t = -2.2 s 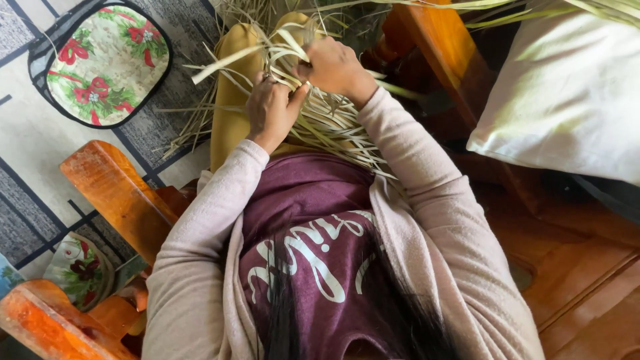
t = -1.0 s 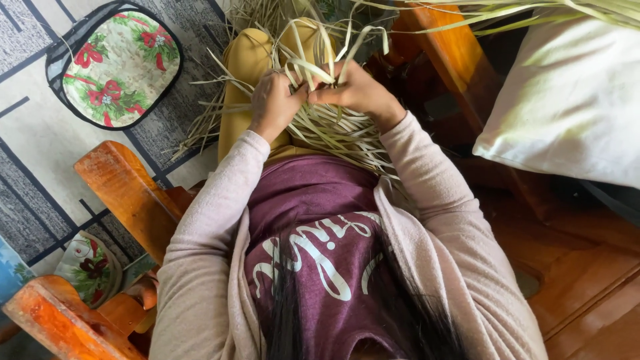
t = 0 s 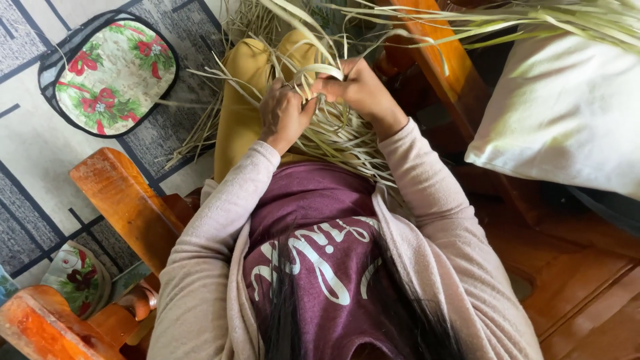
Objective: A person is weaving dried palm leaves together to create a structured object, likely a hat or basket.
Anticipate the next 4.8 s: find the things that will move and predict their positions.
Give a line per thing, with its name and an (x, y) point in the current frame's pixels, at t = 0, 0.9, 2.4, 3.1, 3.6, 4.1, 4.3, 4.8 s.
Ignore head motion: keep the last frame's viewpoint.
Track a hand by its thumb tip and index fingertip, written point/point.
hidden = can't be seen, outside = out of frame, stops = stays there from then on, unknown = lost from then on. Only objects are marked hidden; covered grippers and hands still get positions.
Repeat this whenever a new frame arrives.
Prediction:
left hand: (316, 96)/(306, 97) (310, 88)/(298, 101) (317, 94)/(306, 90) (320, 89)/(310, 90) (314, 90)/(307, 87) (315, 92)/(306, 91) (315, 95)/(309, 94) (308, 84)/(304, 80)
right hand: (311, 84)/(320, 94) (307, 85)/(309, 83) (314, 88)/(319, 87) (321, 68)/(314, 60) (318, 98)/(327, 93) (317, 108)/(326, 103) (317, 108)/(319, 97) (324, 93)/(325, 84)

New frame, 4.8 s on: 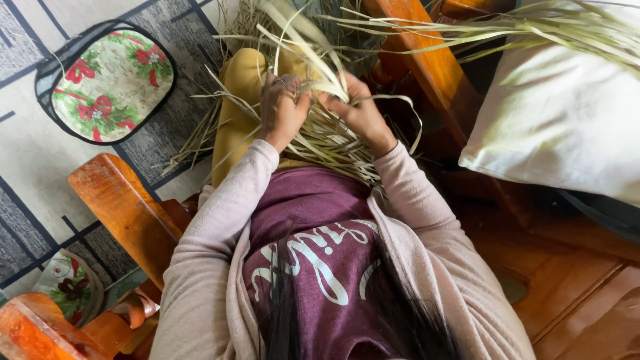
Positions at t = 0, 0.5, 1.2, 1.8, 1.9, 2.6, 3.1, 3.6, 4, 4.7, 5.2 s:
partly woven palm leaf piece: (314, 118) (303, 115) (313, 121) (293, 123) (294, 121) (300, 115) (295, 118) (292, 121) (289, 119) (288, 121) (286, 114)
left hand: (306, 92)/(303, 88) (304, 88)/(296, 94) (307, 102)/(309, 97) (237, 30)/(246, 37) (212, 24)/(225, 38) (273, 103)/(268, 107) (261, 130)/(257, 125) (257, 123)/(256, 131) (267, 122)/(269, 122) stops
right hand: (322, 100)/(323, 91) (370, 105)/(422, 90) (317, 99)/(312, 92) (315, 166)/(317, 122) (318, 167)/(319, 125) (324, 151)/(326, 144) (329, 150)/(333, 147) (328, 149)/(328, 148) (294, 136)/(288, 125) (264, 113)/(267, 110) (269, 130)/(270, 125)

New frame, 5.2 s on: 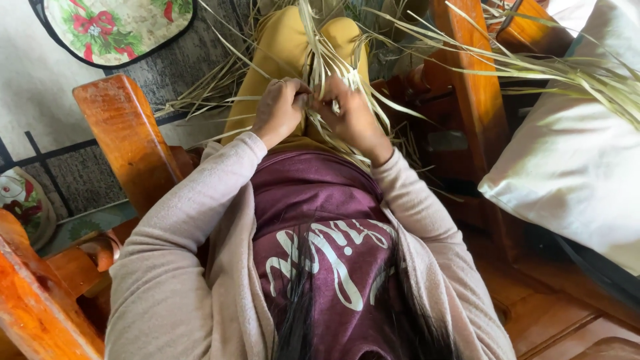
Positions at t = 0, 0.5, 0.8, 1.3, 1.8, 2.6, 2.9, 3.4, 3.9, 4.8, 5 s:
partly woven palm leaf piece: (332, 92) (336, 101) (334, 90) (329, 109) (334, 107) (338, 107) (341, 104) (350, 90) (344, 99) stops
left hand: (307, 97)/(309, 95) (313, 94)/(307, 99) (316, 91)/(313, 94) (312, 98)/(309, 101) (319, 96)/(317, 93) (315, 96)/(320, 85) (327, 94)/(321, 85) (330, 88)/(322, 93) (339, 89)/(326, 97) (332, 83)/(331, 81) (332, 87)/(326, 89)
right hand: (313, 104)/(317, 99) (341, 77)/(339, 82) (322, 103)/(322, 110) (330, 82)/(327, 76) (317, 83)/(321, 84) (336, 91)/(341, 91) (329, 97)/(320, 94) (372, 70)/(373, 68) (344, 81)/(346, 91) (326, 81)/(330, 80) (324, 98)/(330, 94)

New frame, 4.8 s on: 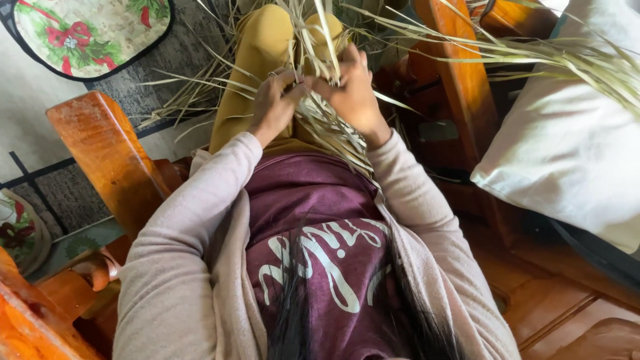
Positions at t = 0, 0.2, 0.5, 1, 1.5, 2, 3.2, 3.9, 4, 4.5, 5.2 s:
partly woven palm leaf piece: (320, 102) (321, 101) (321, 103) (322, 106) (317, 95) (325, 87) (326, 80) (329, 90) (331, 91) (327, 76) (329, 69)
left hand: (312, 85)/(311, 82) (313, 88)/(307, 90) (314, 83)/(306, 86) (321, 94)/(318, 91) (333, 63)/(299, 45) (240, 1)/(245, 18) (297, 81)/(298, 85) (308, 89)/(306, 89) (311, 84)/(309, 89) (300, 81)/(299, 89) (304, 75)/(304, 78)
right hand: (305, 83)/(310, 82) (304, 101)/(310, 97) (329, 90)/(324, 92) (317, 84)/(316, 92) (333, 77)/(334, 52) (395, 124)/(389, 110) (309, 100)/(313, 96) (330, 65)/(325, 70) (353, 49)/(334, 46) (317, 98)/(316, 87) (303, 95)/(301, 91)

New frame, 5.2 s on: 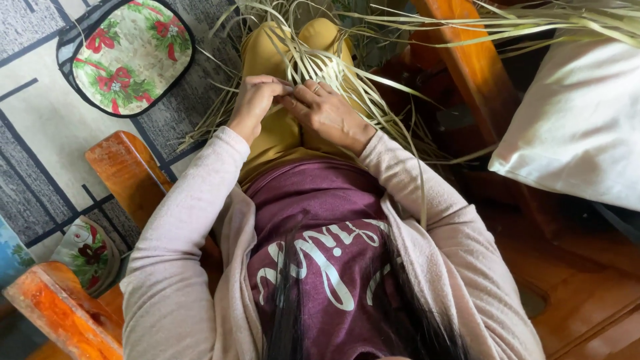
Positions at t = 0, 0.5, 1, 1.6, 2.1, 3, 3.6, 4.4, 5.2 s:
partly woven palm leaf piece: (315, 78) (321, 78) (318, 79) (315, 82) (328, 86) (324, 91) (322, 86) (323, 91) (338, 90)
long folded palm leaf strip: hidden hidden hidden hidden hidden hidden (331, 100) (190, 83) outside
left hand: (294, 87)/(295, 89) (302, 89)/(302, 83) (300, 87)/(298, 92) (283, 79)/(280, 87) (300, 94)/(294, 90) (310, 100)/(297, 90) (308, 95)/(305, 92) (162, 25)/(175, 13) outside
right hand: (290, 108)/(288, 104) (305, 108)/(301, 102) (312, 110)/(292, 102) (372, 137)/(365, 134) (412, 167)/(414, 171) (322, 97)/(327, 94) (337, 114)/(332, 114) (323, 124)/(321, 96) (374, 37)/(366, 50)

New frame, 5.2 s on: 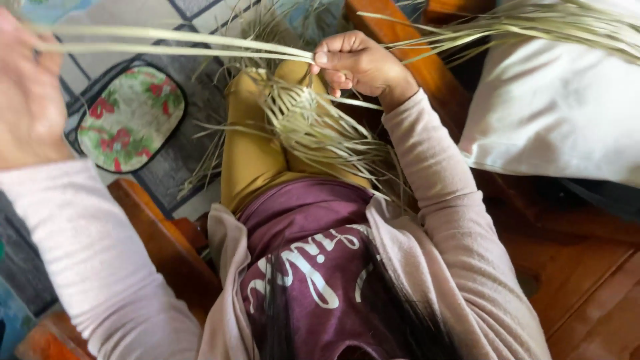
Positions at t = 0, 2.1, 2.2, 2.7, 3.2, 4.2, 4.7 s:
long folded palm leaf strip: (185, 43) outside outside hidden hidden hidden hidden
single pale palm leaf strip: hidden hidden hidden hidden outside (343, 32) (315, 4)
left hand: (39, 32)/outside outside outside (633, 12)/(627, 13) outside (294, 87)/(296, 85) (289, 121)/(288, 124)
right hand: (317, 58)/(313, 69) outside outside outside (611, 37)/outside (301, 86)/(303, 85) (298, 108)/(296, 109)

